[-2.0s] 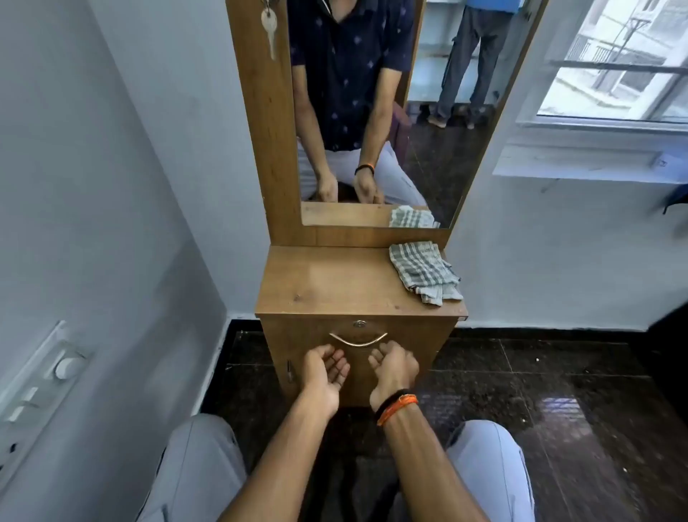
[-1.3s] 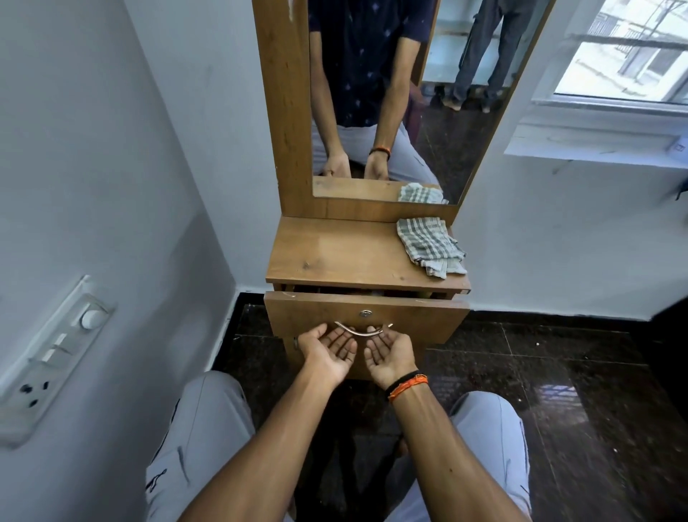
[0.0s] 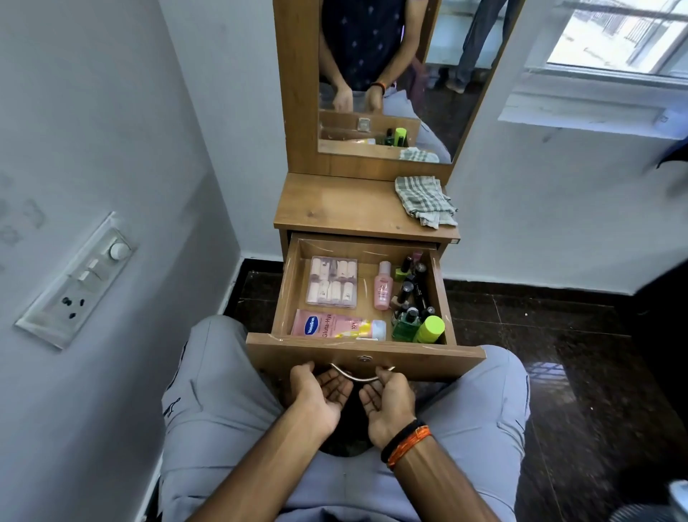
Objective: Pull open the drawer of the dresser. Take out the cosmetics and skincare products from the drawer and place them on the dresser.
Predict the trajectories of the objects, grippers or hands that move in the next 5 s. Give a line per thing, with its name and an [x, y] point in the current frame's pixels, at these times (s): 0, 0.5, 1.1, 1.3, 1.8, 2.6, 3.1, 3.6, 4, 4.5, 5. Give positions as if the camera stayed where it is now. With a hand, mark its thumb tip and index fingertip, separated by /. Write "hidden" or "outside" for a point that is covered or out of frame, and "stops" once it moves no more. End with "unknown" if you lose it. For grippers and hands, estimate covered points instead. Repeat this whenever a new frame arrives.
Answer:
clear box of pale pink tubes: [332, 282] [332, 282] [333, 264] [333, 265] [330, 261] [301, 167] [292, 159] [287, 157] [276, 155] stops
pink Vaseline tube: [338, 326] [338, 326] [338, 326] [338, 326] [338, 326] [338, 326] [338, 326] [338, 326] [338, 326] [337, 325] [333, 236]
left hand: [315, 361]/[339, 368] [341, 303]/[350, 308] [336, 277]/[336, 275] [332, 272]/[334, 273] [315, 270]/[316, 259] [295, 188]/[293, 183] [292, 181]/[290, 180] [305, 199]/[287, 188] [320, 275]/[320, 265] [318, 287]/[315, 276] [321, 265]/[318, 255]
right hand: [375, 372]/[373, 369] [377, 305]/[376, 296] [350, 277]/[355, 284] [348, 275]/[353, 286] [358, 277]/[356, 278] [333, 190]/[333, 188] [325, 189]/[328, 186] [332, 202]/[331, 204] [342, 311]/[346, 299] [352, 323]/[350, 322] [337, 263]/[342, 254]

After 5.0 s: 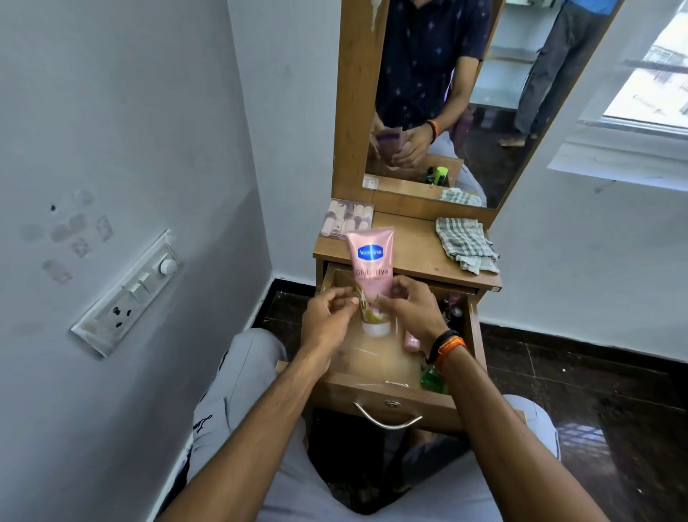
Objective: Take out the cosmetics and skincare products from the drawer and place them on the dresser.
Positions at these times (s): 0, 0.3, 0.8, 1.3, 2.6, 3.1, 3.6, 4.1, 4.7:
pink Vaseline tube: [372, 274] [358, 223] [337, 207] stops
small pink bottle with white cap: [412, 341] [412, 341] [412, 341] [412, 341] [412, 341] [407, 327] [396, 312] [370, 245] [360, 231]
left hand: [357, 302]/[355, 291] [338, 256]/[340, 241] [329, 234]/[324, 218] [328, 235]/[319, 216] [398, 322]/[404, 323] [407, 325]/[403, 320] [393, 318]/[395, 314] [365, 264]/[365, 246] [358, 261]/[352, 238]
right hand: [374, 301]/[379, 293] [351, 245]/[361, 236] [331, 229]/[346, 212] [328, 232]/[346, 212] [425, 302]/[432, 301] [416, 302]/[422, 308] [394, 314]/[409, 310] [366, 252]/[380, 249] [357, 240]/[368, 231]

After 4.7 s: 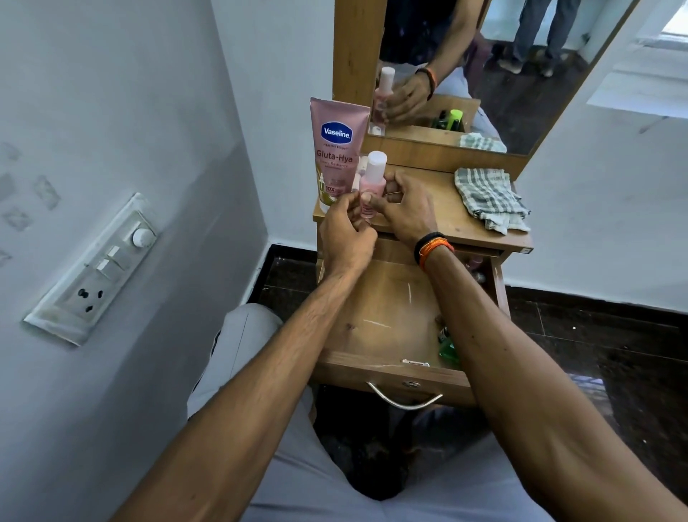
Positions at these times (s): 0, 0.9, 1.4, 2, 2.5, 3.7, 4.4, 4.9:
green glass bottle with black cap: [447, 348] [447, 348] [447, 348] [447, 348] [447, 348] [465, 351] [459, 315] [448, 220]
neon yellow-green bottle: [484, 366] [484, 366] [484, 366] [484, 366] [484, 366] [501, 363] [510, 329] [491, 213]
left hand: [367, 222]/[359, 195] [366, 226]/[355, 201] [369, 228]/[359, 204] [368, 232]/[358, 206] [439, 301]/[441, 293] [461, 343]/[468, 330] [458, 314]/[459, 295] [454, 222]/[454, 201]
right hand: [364, 197]/[378, 186] [367, 207]/[378, 180] [368, 204]/[371, 188] [370, 211]/[378, 179] [450, 262]/[448, 254] [488, 359]/[491, 340] [493, 320]/[508, 296] [477, 207]/[491, 187]

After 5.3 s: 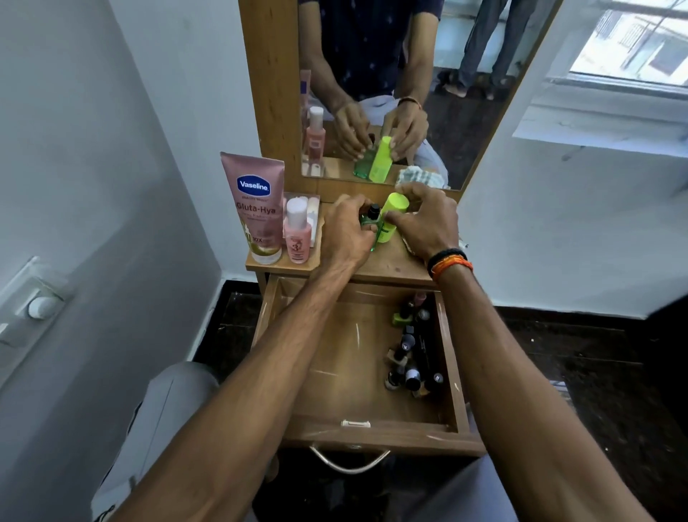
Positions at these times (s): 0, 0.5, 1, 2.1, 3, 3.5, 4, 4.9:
green glass bottle with black cap: [372, 224] [364, 206] [361, 199] stops
neon yellow-green bottle: [391, 216] [387, 203] [384, 198] [384, 193] stops
pale blue nail polish bottle: [394, 379] [394, 379] [394, 379] [394, 379] [397, 371] [397, 350] [366, 258] [362, 211]
orange-yellow nail polish bottle: [429, 384] [429, 384] [429, 384] [429, 384] [430, 384] [431, 365] [400, 269] [381, 219]
left hand: [370, 230]/[372, 212] [364, 217]/[361, 191] [355, 212]/[355, 181] [402, 322]/[412, 317] [405, 380]/[408, 364] [402, 345]/[402, 330] [371, 253]/[370, 242] [362, 215]/[364, 202]
right hand: [387, 211]/[396, 190] [381, 209]/[396, 178] [376, 206]/[395, 174] [431, 321]/[433, 319] [430, 388]/[427, 370] [439, 359]/[438, 343] [404, 261]/[412, 244] [383, 206]/[386, 193]

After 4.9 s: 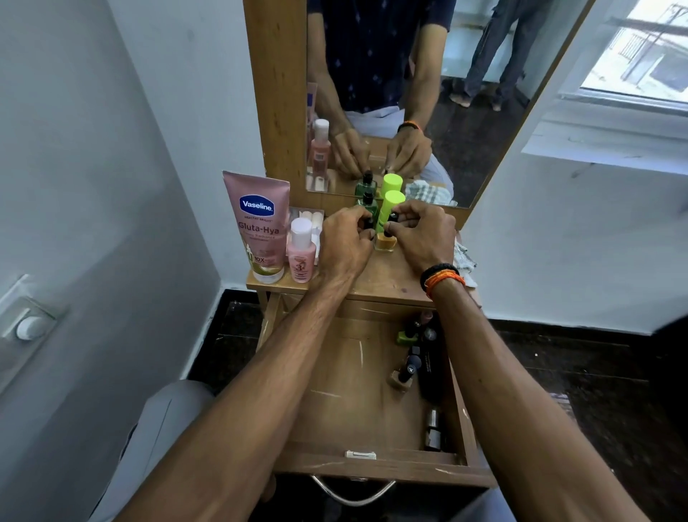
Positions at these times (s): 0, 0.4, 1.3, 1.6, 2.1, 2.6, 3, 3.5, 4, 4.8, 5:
beige nail polish bottle: [402, 377] [402, 377] [402, 377] [402, 377] [407, 368] [392, 368] [386, 360] [381, 286] [371, 245] [367, 233] [367, 233]
brownish glitter nail polish bottle: [413, 363] [413, 363] [413, 363] [413, 363] [417, 363] [412, 368] [415, 369] [416, 291] [392, 252] [386, 245] [387, 245]
left hand: [368, 233]/[370, 219] [370, 228]/[370, 214] [390, 265]/[388, 257] [392, 359]/[405, 338] [414, 382]/[411, 366] [401, 373]/[400, 364] [399, 360]/[394, 351] [389, 280]/[384, 273] [379, 241]/[374, 236] [374, 234]/[370, 227] [373, 234]/[368, 226]
right hand: [390, 224]/[393, 210] [391, 221]/[396, 209] [426, 269]/[429, 263] [431, 340]/[428, 335] [423, 372]/[423, 362] [408, 372]/[426, 363] [416, 370]/[429, 364] [413, 294]/[433, 267] [391, 248]/[399, 236] [388, 238]/[393, 230] [386, 240]/[393, 230]

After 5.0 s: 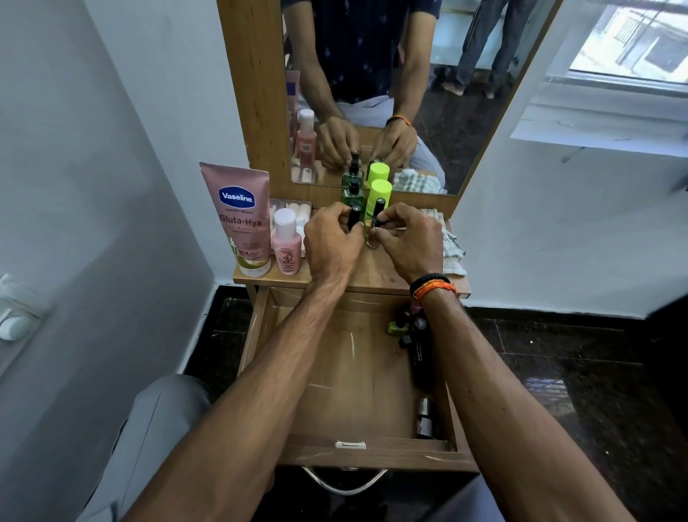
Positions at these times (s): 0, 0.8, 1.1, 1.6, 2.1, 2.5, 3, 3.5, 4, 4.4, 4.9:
lime green nail polish bottle: [398, 325] [398, 325] [398, 325] [398, 324] [398, 324] [399, 313] [393, 256] [377, 245] stops
small dark nail polish bottle: [405, 341] [405, 341] [404, 342] [400, 340] [378, 320] [361, 287] [356, 244] [354, 237] stops
left hand: [360, 224]/[355, 216] [383, 292]/[380, 291] [407, 353]/[401, 335] [405, 340]/[401, 333] [388, 320]/[381, 319] [367, 284]/[361, 277] [358, 242]/[356, 233] [354, 237]/[356, 228] [349, 233]/[354, 219] [351, 235]/[352, 219] [357, 242]/[346, 221]
right hand: [373, 230]/[380, 219] [425, 283]/[428, 281] [431, 329]/[434, 326] [415, 330]/[418, 319] [399, 320]/[402, 308] [403, 303]/[413, 292] [391, 240]/[399, 228] [376, 227]/[384, 215] [374, 227]/[382, 212] [374, 231]/[385, 210] [414, 251]/[420, 241]

